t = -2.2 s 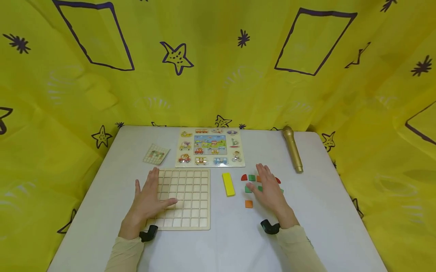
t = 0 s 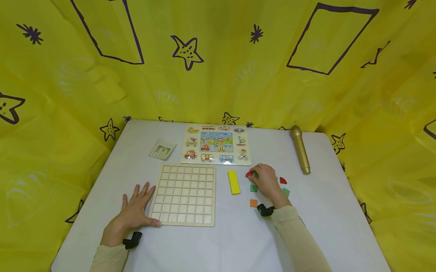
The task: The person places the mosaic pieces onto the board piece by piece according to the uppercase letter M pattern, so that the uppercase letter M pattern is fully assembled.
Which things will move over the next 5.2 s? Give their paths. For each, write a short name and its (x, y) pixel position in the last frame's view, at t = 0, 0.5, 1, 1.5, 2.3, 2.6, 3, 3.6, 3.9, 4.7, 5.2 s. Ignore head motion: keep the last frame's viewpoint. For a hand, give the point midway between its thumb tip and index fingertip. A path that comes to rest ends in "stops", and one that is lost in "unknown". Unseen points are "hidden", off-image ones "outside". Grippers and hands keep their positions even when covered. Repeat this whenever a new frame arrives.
red quarter-circle mosaic piece: (249, 175) (245, 168) (229, 159) (204, 164) (174, 181) (171, 183) stops
right hand: (252, 175) (248, 168) (232, 160) (207, 165) (176, 182) (173, 182) (174, 183) (173, 184) (173, 184) (190, 172) (220, 164)

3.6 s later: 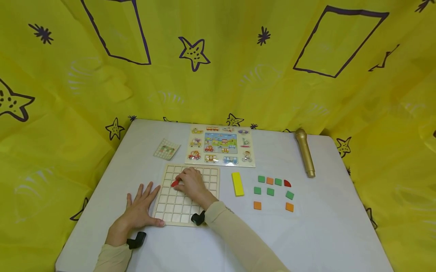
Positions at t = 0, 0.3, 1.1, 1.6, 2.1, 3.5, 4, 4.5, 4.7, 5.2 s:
green square mosaic piece: (262, 179) (262, 179) (262, 179) (262, 179) hidden (262, 179) (262, 178) (260, 173) (257, 171) (246, 168)
right hand: (177, 184) (177, 184) (194, 173) (224, 165) (242, 166) (265, 180) (265, 179) (263, 175) (260, 173) (247, 170)

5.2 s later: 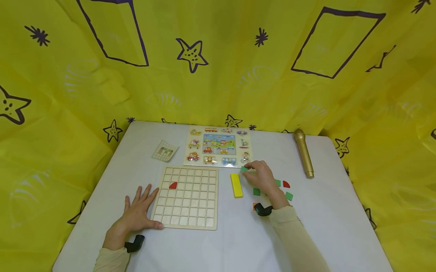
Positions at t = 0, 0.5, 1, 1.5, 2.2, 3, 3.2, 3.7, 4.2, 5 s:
green square mosaic piece: (245, 169) (228, 168) (210, 172) (196, 179) (182, 184) stops
right hand: (246, 171) (230, 170) (211, 173) (197, 180) (184, 186) (182, 187) (182, 186) (183, 185) (187, 184) (190, 181)

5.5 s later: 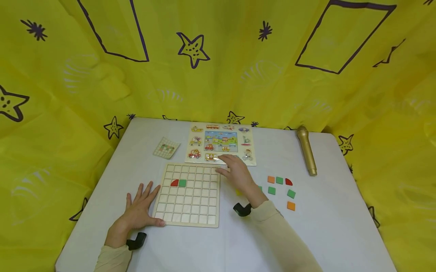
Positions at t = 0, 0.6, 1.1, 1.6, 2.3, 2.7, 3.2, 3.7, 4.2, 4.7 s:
orange square mosaic piece: (271, 179) (271, 179) (271, 179) (271, 179) (271, 179) (267, 175) (254, 170) (235, 169) (214, 171) (198, 179)
right hand: (220, 164) (260, 167) (276, 177) (275, 179) (274, 179) (270, 175) (256, 171) (237, 170) (216, 172) (198, 180)

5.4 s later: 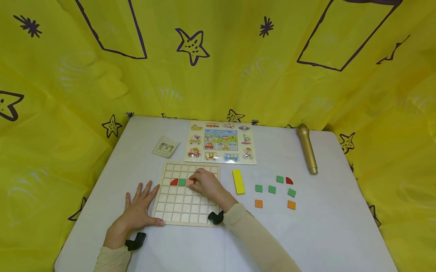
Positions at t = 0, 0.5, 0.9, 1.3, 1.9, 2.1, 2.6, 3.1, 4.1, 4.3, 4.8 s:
right hand: (191, 183) (191, 183) (191, 182) (191, 183) (191, 183) (193, 181) (199, 178) (213, 176) (266, 172) (275, 174) (282, 179)

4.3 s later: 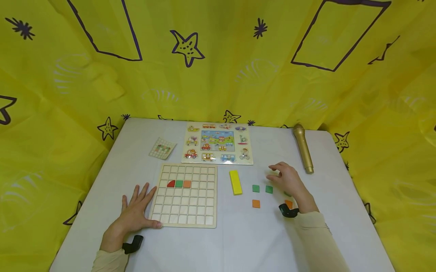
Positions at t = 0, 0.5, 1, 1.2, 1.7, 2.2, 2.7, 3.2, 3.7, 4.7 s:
green square mosaic piece: hidden (277, 178) (277, 179) (277, 178) (273, 171) (254, 164) (231, 163) (215, 170) (200, 178) (195, 183)
right hand: (271, 173) (279, 179) (280, 180) (279, 179) (276, 172) (256, 166) (232, 166) (216, 172) (201, 180) (196, 185)

